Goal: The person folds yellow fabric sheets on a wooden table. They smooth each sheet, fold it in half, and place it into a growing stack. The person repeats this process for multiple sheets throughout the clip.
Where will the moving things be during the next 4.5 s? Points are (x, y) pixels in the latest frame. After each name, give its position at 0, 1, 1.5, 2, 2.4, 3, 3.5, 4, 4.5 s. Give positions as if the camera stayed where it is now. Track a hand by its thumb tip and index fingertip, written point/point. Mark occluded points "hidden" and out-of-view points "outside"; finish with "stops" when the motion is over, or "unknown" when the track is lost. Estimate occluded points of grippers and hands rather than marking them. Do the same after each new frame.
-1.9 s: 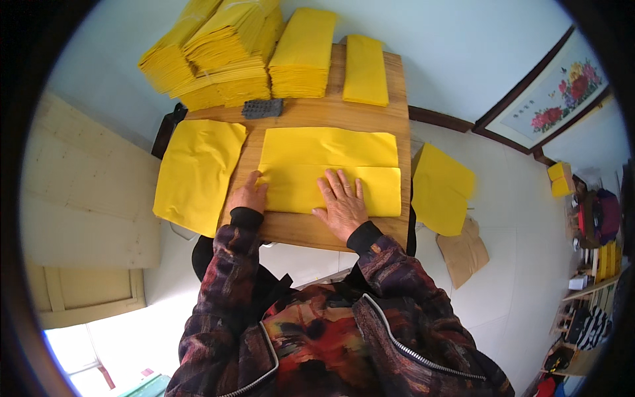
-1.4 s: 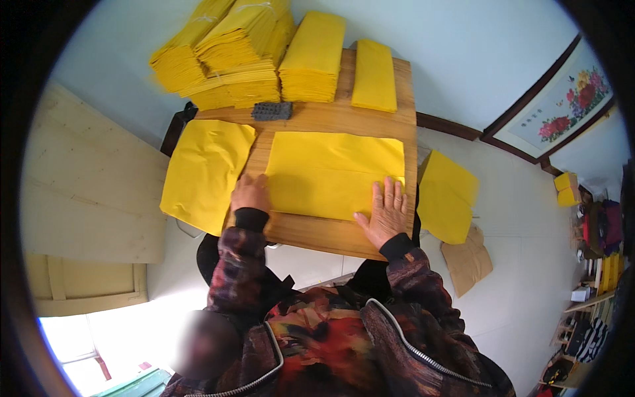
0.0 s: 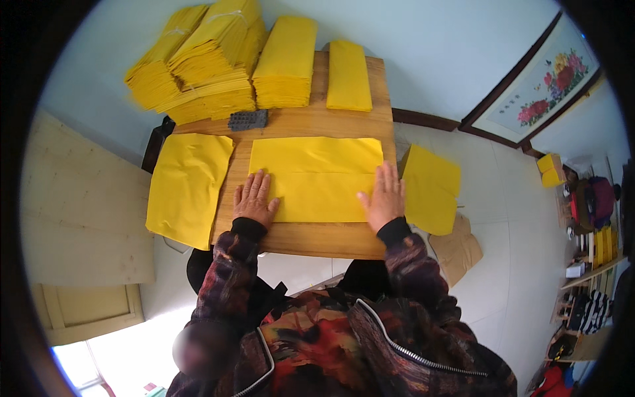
yellow fabric sheet: (316, 179) (306, 199) (317, 197) (319, 214) (318, 220) (318, 206) stops
left hand: (276, 200)/(266, 174) (265, 224)/(260, 209) (291, 254)/(291, 206) (259, 252)/(264, 231) (255, 250)/(257, 242) (252, 230)/(252, 223) (250, 219)/(248, 215) (250, 215)/(248, 214) (250, 213)/(247, 216)
right hand: (359, 194)/(380, 166) (345, 197)/(341, 186) (358, 218)/(357, 191) (377, 257)/(377, 229) (382, 255)/(381, 235) (386, 250)/(386, 219) (385, 215)/(389, 213) (386, 215)/(387, 212) (386, 213)/(387, 193)

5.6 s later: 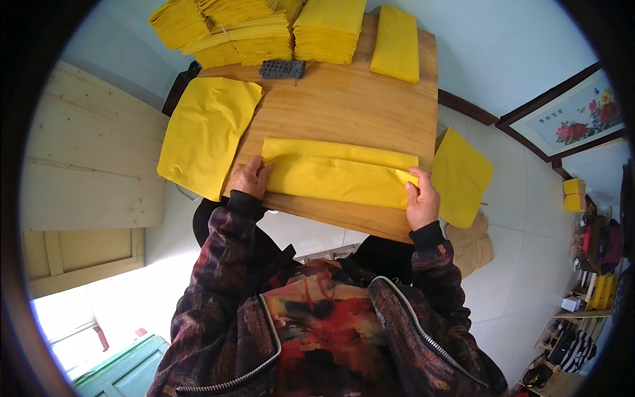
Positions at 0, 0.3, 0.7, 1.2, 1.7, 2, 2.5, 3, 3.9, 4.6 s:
yellow fabric sheet: (339, 173) (340, 173) (341, 171) (341, 172) (341, 172) (341, 171) (341, 171) (342, 170) (317, 172) (319, 177)
left hand: (269, 168)/(261, 169) (269, 170)/(262, 167) (267, 171)/(262, 153) (272, 170)/(270, 163) (274, 169)/(273, 163) (275, 170)/(273, 164) (276, 169)/(274, 161) (273, 164)/(271, 157) (245, 168)/(247, 160) (248, 172)/(249, 162)
right hand: (408, 184)/(413, 169) (412, 186)/(414, 168) (413, 185)/(416, 167) (412, 184)/(420, 172) (411, 179)/(418, 172) (413, 178)/(419, 170) (410, 178)/(416, 172) (418, 171)/(425, 173) (410, 222)/(415, 221) (397, 208)/(408, 209)

